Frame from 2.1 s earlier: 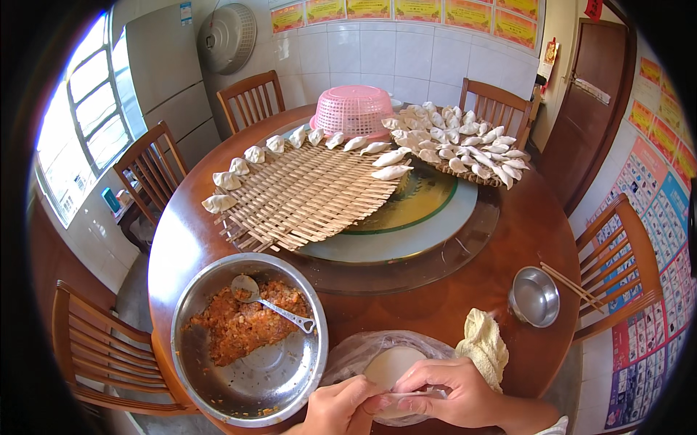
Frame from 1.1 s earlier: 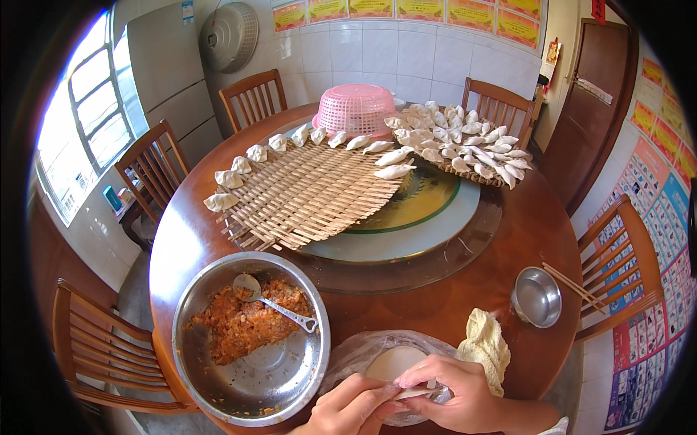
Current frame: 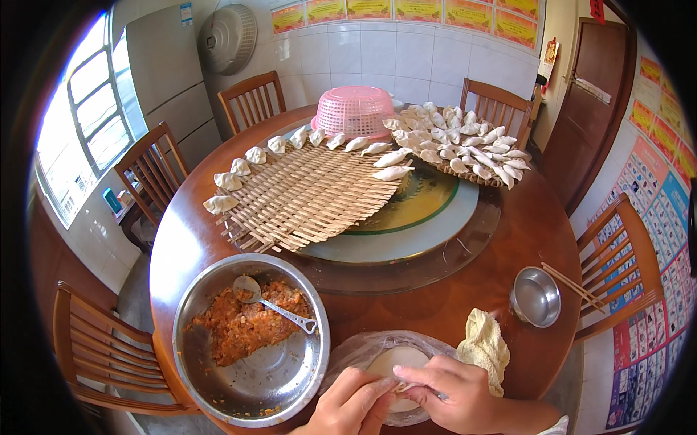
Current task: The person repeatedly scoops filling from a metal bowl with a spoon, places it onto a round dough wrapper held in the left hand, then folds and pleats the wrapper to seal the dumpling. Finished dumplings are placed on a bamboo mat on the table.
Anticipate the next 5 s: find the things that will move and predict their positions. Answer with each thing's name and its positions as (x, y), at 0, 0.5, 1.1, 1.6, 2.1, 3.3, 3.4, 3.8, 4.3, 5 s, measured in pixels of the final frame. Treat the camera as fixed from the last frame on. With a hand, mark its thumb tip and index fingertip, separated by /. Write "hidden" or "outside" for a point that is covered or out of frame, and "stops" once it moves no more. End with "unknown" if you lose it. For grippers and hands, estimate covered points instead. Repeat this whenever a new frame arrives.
folded white dumpling: (403, 388) (403, 399) (406, 400) (401, 400) (395, 415) (395, 408) (392, 406) (397, 397) (399, 398) (406, 382)
left hand: (383, 395)/(394, 383) (389, 400)/(396, 391) (385, 405)/(388, 392) (385, 408)/(389, 396) (387, 412)/(387, 407) (393, 405)/(386, 406) (392, 406)/(385, 404) (385, 403)/(378, 401) (378, 393)/(379, 396) (380, 394)/(395, 392)
right hand: (413, 391)/(402, 375) (421, 392)/(416, 389) (389, 418)/(385, 366) (388, 417)/(379, 367) (392, 427)/(373, 381) (399, 421)/(386, 382) (396, 417)/(385, 386) (405, 411)/(395, 384) (410, 404)/(402, 377) (422, 388)/(411, 364)

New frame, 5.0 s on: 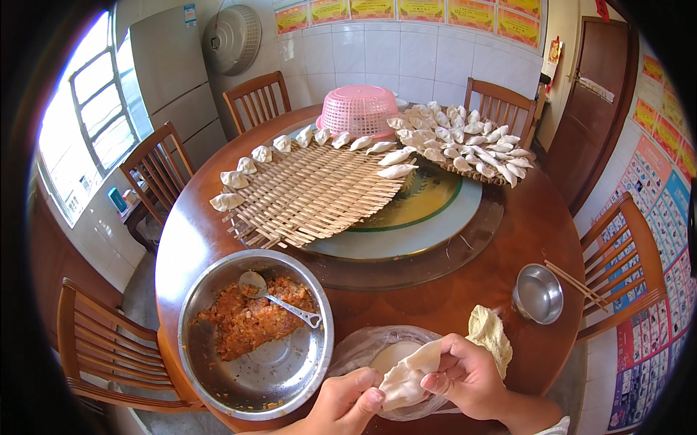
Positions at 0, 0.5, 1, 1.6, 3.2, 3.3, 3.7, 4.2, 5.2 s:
folded white dumpling: (409, 376) (412, 375) (418, 376) (408, 387) (400, 412) (404, 390) (383, 356) (334, 167) (335, 181)
left hand: (383, 387)/(398, 387) (395, 397)/(410, 402) (405, 410)/(404, 423) (393, 407)/(408, 407) (385, 398)/(393, 402) (371, 392)/(380, 386) (373, 378)/(373, 364) (411, 425)/(410, 423) (410, 427)/(411, 422)
right hand: (425, 381)/(415, 359) (428, 381)/(420, 356) (436, 381)/(425, 356) (411, 409)/(403, 367) (396, 428)/(379, 382) (405, 403)/(396, 370) (426, 344)/(414, 337) (409, 176)/(402, 179) (401, 184)/(400, 186)

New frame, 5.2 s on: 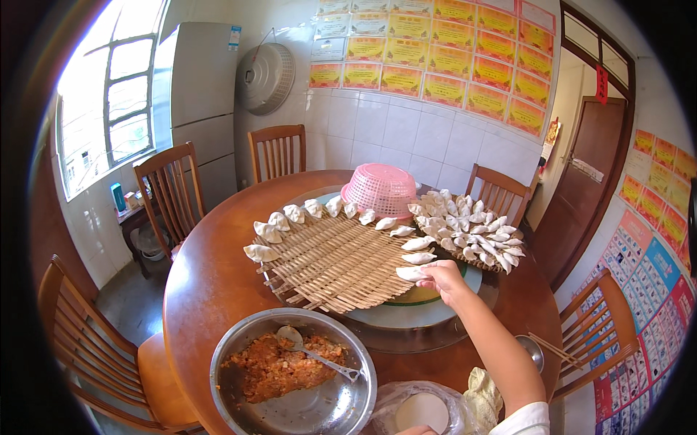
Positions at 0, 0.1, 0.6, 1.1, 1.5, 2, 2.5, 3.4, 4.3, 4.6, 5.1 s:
folded white dumpling: (412, 273) (413, 272) (415, 246) stops
round dough wrapper: (421, 414) (421, 414) (421, 414) (421, 414) (421, 414) (421, 414) (421, 414) (417, 417) (450, 373) (403, 383) (375, 396)
left hand: outside outside outside outside outside outside outside (381, 405)/(377, 384) (406, 417)/(416, 401) (387, 397)/(410, 385) (369, 387)/(400, 376)
right hand: (420, 266)/(417, 267) (421, 267)/(422, 270) (408, 286)/(404, 297) (411, 291)/(408, 292) (423, 276)/(420, 281) (407, 283)/(404, 285) (395, 285)/(399, 277) outside/(420, 417) (452, 358)/(450, 356) (420, 367)/(420, 363) (390, 368)/(387, 358)

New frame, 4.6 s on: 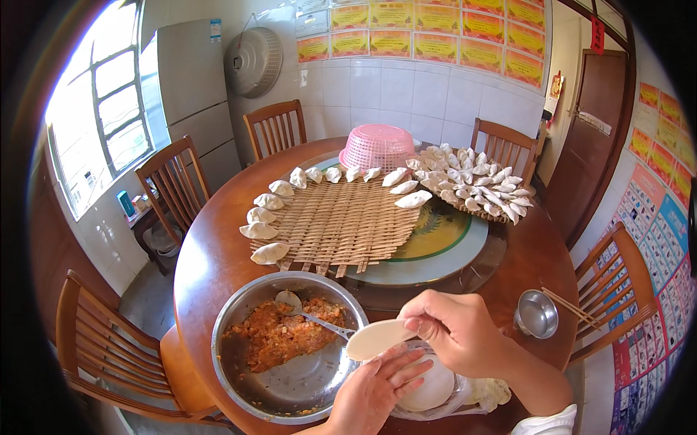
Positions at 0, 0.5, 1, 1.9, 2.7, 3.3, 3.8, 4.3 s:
round dough wrapper: (381, 338) (341, 360) (236, 343) (196, 351) (186, 337) (189, 335) (188, 339) (195, 345)
metal spoon: (310, 318) (310, 318) (312, 317) (293, 303) hidden hidden (249, 333) (224, 330)
left hand: (381, 358)/(409, 345) (359, 347)/(392, 334) (224, 332)/(259, 307) (188, 336)/(204, 310) (176, 333)/(180, 306) (182, 329)/(185, 303) (181, 331)/(184, 309) (195, 335)/(203, 314)
right hand: (408, 322)/(409, 318) (378, 324)/(378, 315) (345, 339)/(354, 326) (328, 297)/(322, 292) (267, 316)/(268, 313) (286, 319)/(285, 313) (274, 323)/(279, 320) (247, 314)/(255, 310)

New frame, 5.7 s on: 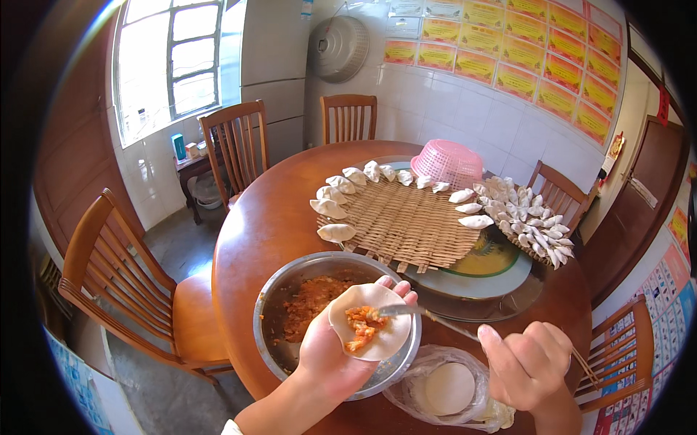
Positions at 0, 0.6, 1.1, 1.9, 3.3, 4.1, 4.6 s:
round dough wrapper: (369, 322) (386, 320) (373, 321) (310, 305) (305, 302) (396, 342) (413, 340)
metal spoon: (419, 311) (433, 318) (410, 328) (380, 278) (360, 271) stops
left hand: (350, 290)/(389, 280) (371, 291)/(401, 280) (353, 290)/(388, 273) (287, 281)/(315, 262) (282, 276)/(316, 262) (392, 318)/(420, 305) (405, 314)/(434, 300)
right hand: (502, 342)/(488, 329) (486, 350)/(479, 335) (474, 357)/(460, 338) (395, 278)/(399, 263) (408, 273)/(420, 255) (562, 365)/(568, 357) (558, 364)/(563, 353)

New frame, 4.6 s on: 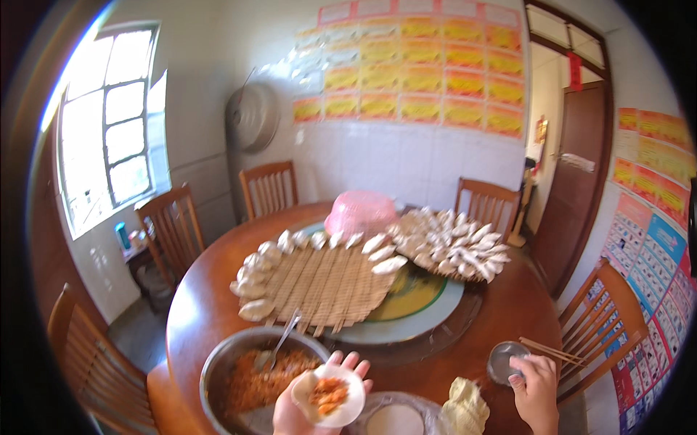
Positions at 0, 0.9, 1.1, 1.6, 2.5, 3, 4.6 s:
round dough wrapper: (329, 396) (328, 416) (327, 418) (325, 421) (325, 420) (312, 417) hidden
left hand: (313, 375)/(340, 357) (310, 386)/(343, 367) (307, 387)/(341, 367) (307, 392)/(339, 369) (306, 391)/(340, 368) (293, 385)/(325, 366) unknown
right hand: (508, 377)/(514, 363) outside outside outside outside (510, 369)/(511, 370) outside

